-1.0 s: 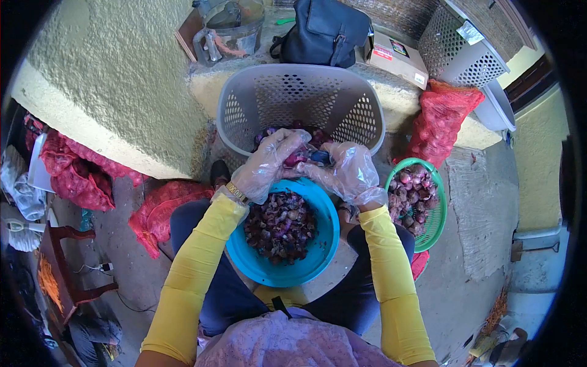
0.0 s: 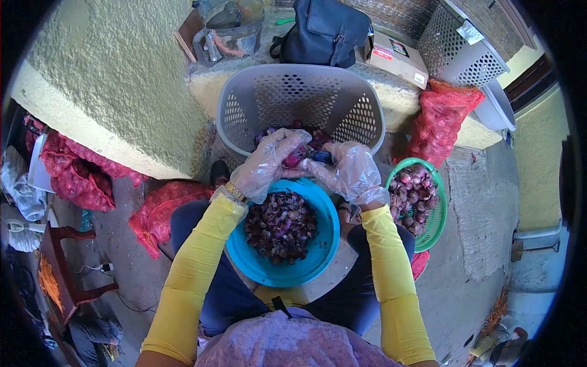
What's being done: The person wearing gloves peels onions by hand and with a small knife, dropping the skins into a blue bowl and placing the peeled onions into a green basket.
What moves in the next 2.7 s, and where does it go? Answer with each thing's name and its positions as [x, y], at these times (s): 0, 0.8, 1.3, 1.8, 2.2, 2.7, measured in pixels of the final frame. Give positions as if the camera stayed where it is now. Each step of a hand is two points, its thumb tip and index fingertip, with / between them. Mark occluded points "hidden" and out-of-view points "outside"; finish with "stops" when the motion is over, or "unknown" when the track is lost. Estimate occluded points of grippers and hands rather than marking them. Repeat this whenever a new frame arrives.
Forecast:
left hand: [294, 135]/[306, 138] [293, 134]/[306, 138] [288, 128]/[305, 144] [283, 127]/[299, 144] [288, 132]/[305, 137] [292, 135]/[308, 139]
right hand: [307, 165]/[325, 155] [300, 173]/[325, 158] [312, 170]/[331, 147] [312, 173]/[329, 146] [303, 172]/[323, 152] [307, 164]/[332, 141]

